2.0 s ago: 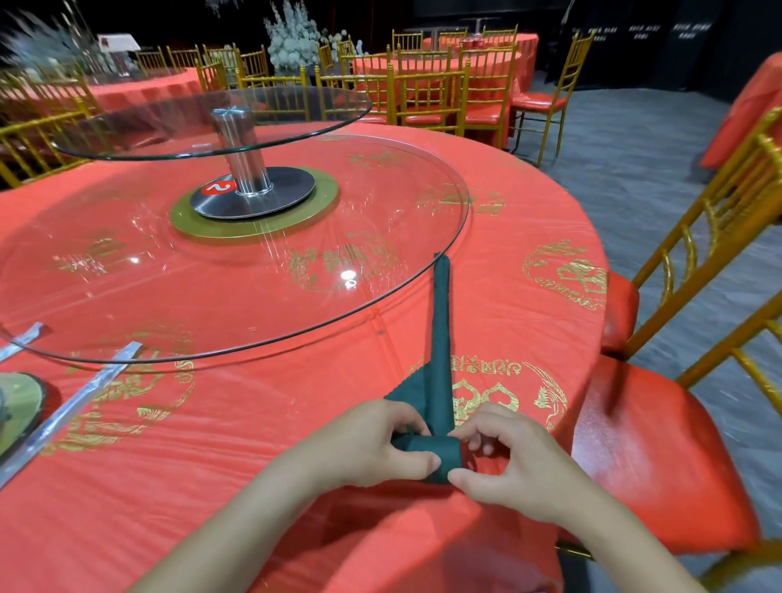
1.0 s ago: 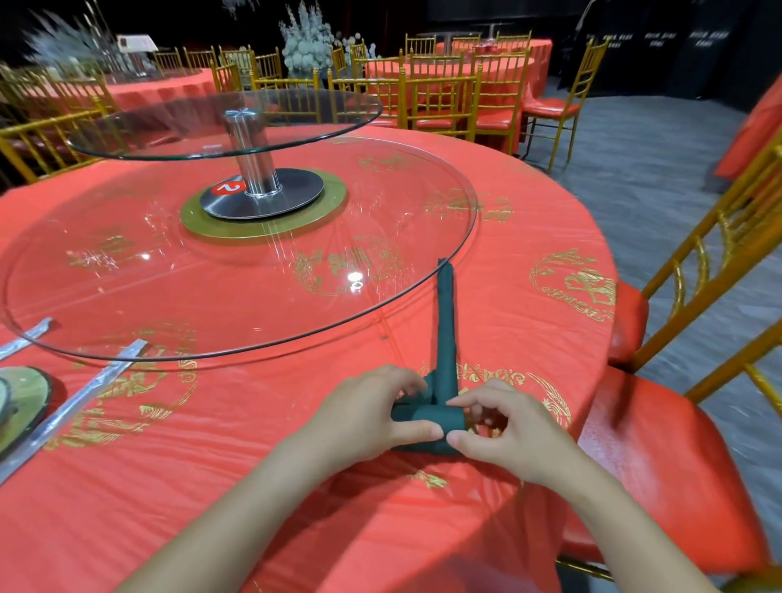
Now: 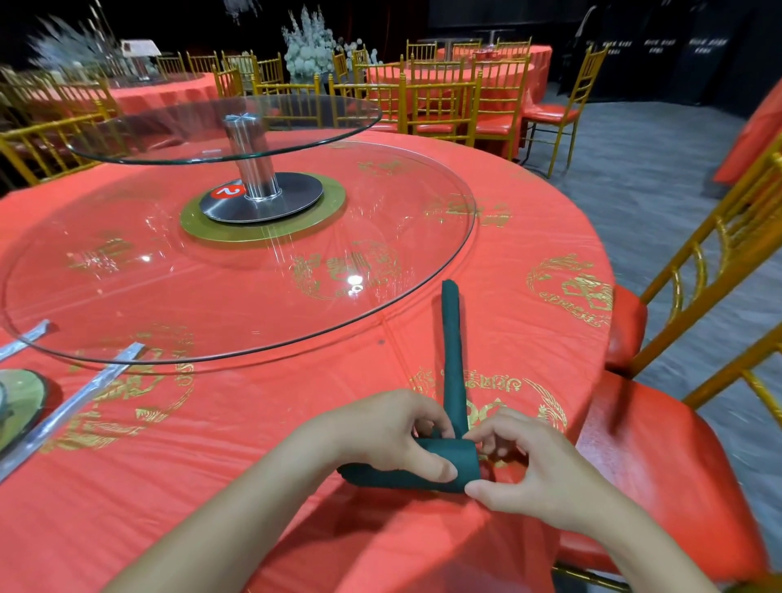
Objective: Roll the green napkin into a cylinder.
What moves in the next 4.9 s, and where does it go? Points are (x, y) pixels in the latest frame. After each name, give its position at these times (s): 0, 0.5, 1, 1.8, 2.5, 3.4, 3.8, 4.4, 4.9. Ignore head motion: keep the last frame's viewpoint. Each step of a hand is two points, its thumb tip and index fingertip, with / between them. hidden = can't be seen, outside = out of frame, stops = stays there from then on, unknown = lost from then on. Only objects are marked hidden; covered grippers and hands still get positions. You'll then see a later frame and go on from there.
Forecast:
dark green cloth napkin: (450, 450) (455, 447) (457, 428) (458, 404) (453, 376) (457, 364) (466, 408) (470, 397) (472, 380)
left hand: (453, 471)/(459, 446) (457, 472)/(456, 462) (460, 446)/(461, 417) (459, 431)/(456, 393) (447, 394)/(448, 358) (451, 388)/(460, 345) (457, 431)/(470, 398) (461, 404)/(455, 355) (470, 396)/(477, 361)
right hand: (466, 493)/(464, 451) (472, 488)/(474, 454) (468, 451)/(473, 449) (465, 435)/(457, 396) (464, 405)/(461, 369) (463, 398)/(460, 351) (476, 449)/(466, 405) (475, 435)/(468, 387) (476, 400)/(474, 352)

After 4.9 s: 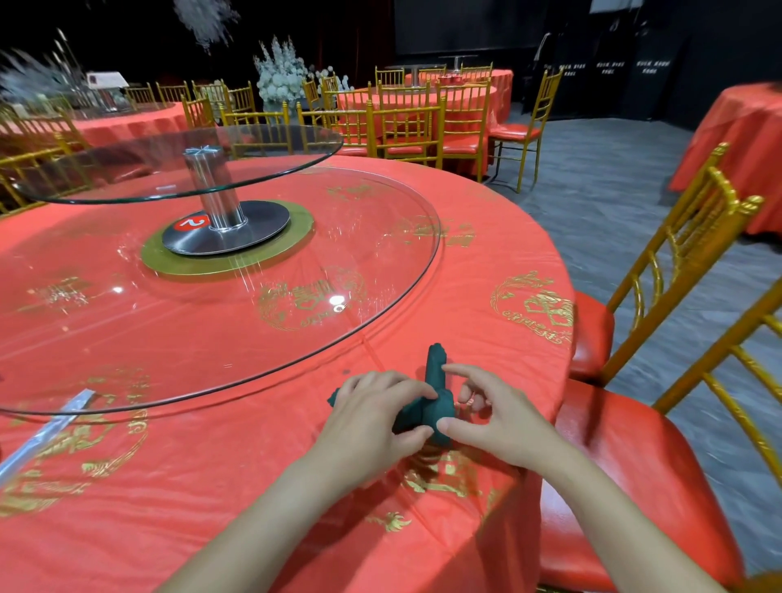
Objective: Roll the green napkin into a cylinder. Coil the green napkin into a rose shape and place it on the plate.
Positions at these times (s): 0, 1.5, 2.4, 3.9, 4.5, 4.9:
dark green cloth napkin: (434, 408) (433, 360) (380, 374) (291, 429) (301, 438) (305, 432)
left hand: (432, 425)/(438, 388) (427, 368)/(437, 331) (380, 362)/(399, 343) (262, 390)/(260, 383) (254, 393)/(252, 406) (275, 393)/(285, 386)
right hand: (437, 429)/(435, 379) (437, 338)/(441, 346) (413, 353)/(384, 331) (286, 380)/(271, 376) (277, 396)/(274, 380) (290, 375)/(280, 371)

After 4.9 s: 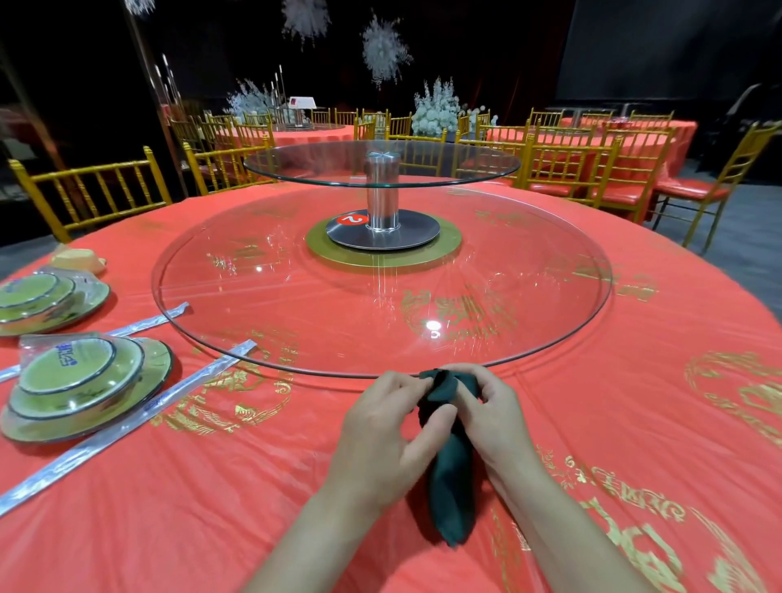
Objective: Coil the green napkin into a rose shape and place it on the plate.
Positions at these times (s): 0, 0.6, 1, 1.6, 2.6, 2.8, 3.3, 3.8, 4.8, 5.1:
dark green cloth napkin: (451, 455) (447, 455) (437, 459) (447, 459) (442, 459) (443, 465) (431, 468) (433, 462) (448, 411) (438, 392)
left hand: (436, 399)/(441, 395) (409, 409)/(421, 400) (396, 398)/(394, 390) (414, 403)/(413, 392) (407, 396)/(416, 390) (403, 403)/(405, 393) (392, 398)/(401, 392) (392, 405)/(397, 406) (460, 446)/(435, 360) (455, 446)/(435, 413)
right hand: (439, 385)/(433, 378) (428, 397)/(425, 367) (415, 399)/(416, 372) (418, 403)/(427, 369) (428, 403)/(428, 367) (424, 410)/(425, 369) (414, 411)/(420, 363) (421, 408)/(426, 365) (447, 371)/(418, 403) (474, 347)/(454, 403)

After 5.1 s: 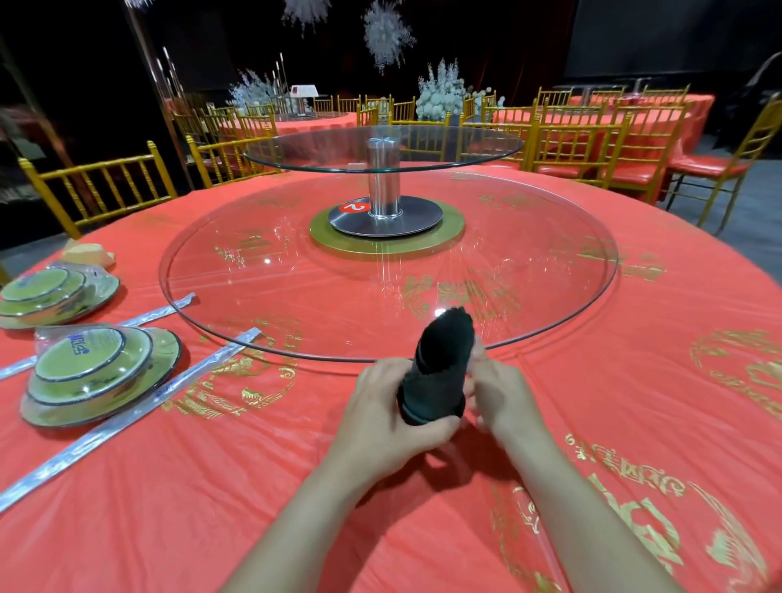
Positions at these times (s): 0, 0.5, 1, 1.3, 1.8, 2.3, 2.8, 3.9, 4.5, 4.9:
dark green cloth napkin: (437, 373) (445, 396) (443, 438) (443, 419) (443, 415) (439, 415) (425, 394) (445, 438) (448, 438) (457, 436)
left hand: (454, 424)/(434, 394) (451, 417)/(419, 356) (453, 339)/(454, 374) (427, 345)/(436, 367) (370, 381)/(380, 402) (398, 336)/(406, 356) (363, 378)/(376, 382) (399, 378)/(378, 417) (385, 360)/(394, 389) (478, 464)/(465, 426)
right hand: (472, 328)/(454, 384) (489, 325)/(475, 358) (454, 369)/(453, 380) (478, 356)/(473, 380) (526, 374)/(504, 381) (430, 319)/(459, 352) (487, 364)/(480, 375) (471, 401)/(491, 425) (483, 421)/(478, 445) (490, 375)/(471, 397)

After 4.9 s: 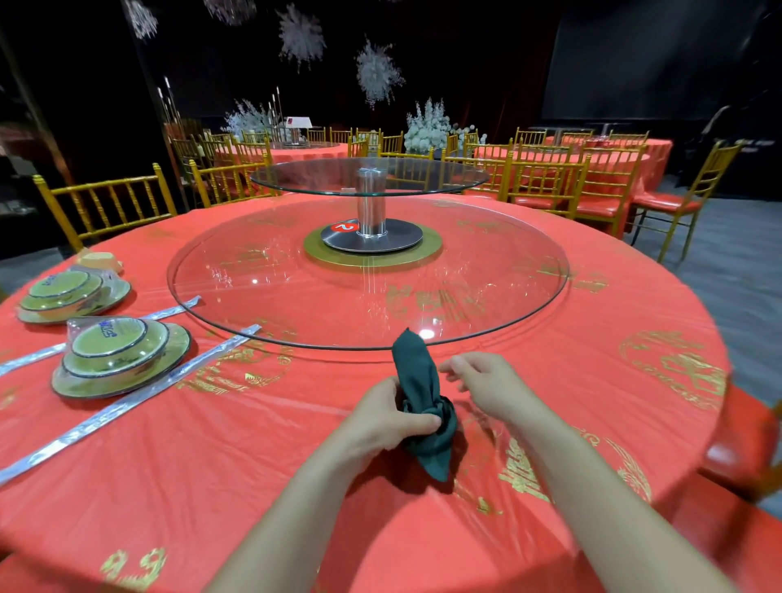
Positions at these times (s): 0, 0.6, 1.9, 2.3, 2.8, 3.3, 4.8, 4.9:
dark green cloth napkin: (424, 403) (424, 410) (444, 399) (430, 414) (434, 409) (438, 413) (418, 428) (419, 429)
left hand: (439, 423)/(430, 397) (431, 430)/(432, 399) (452, 406)/(436, 376) (413, 399)/(425, 407) (408, 402)/(436, 384) (422, 381)/(426, 408) (398, 387)/(388, 407) (396, 394)/(387, 402)
right hand: (451, 357)/(436, 374) (438, 385)/(417, 375) (437, 342)/(457, 379) (421, 384)/(439, 391) (435, 348)/(442, 359) (421, 360)/(454, 378) (421, 400)/(415, 385) (420, 402)/(414, 386)

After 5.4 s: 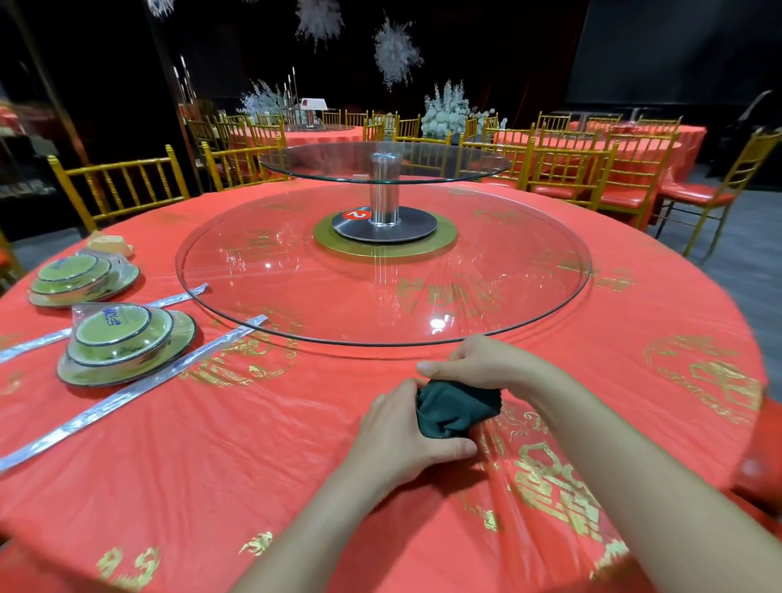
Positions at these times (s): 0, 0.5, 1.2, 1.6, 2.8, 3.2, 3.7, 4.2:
dark green cloth napkin: (451, 410) (440, 424) (444, 422) (446, 419) (421, 441) (440, 451) (416, 457) (420, 458)
left hand: (475, 446)/(432, 404) (448, 442)/(425, 432) (448, 448)/(438, 425) (427, 404)/(411, 410) (403, 456)/(400, 420) (382, 469)/(397, 461) (393, 435)/(399, 454) (401, 448)/(409, 457)
right hand: (414, 363)/(465, 377) (435, 369)/(451, 386) (459, 403)/(478, 412) (491, 377)/(500, 402) (430, 441)/(419, 410) (441, 479)/(416, 408) (406, 481)/(405, 399) (397, 483)/(415, 393)

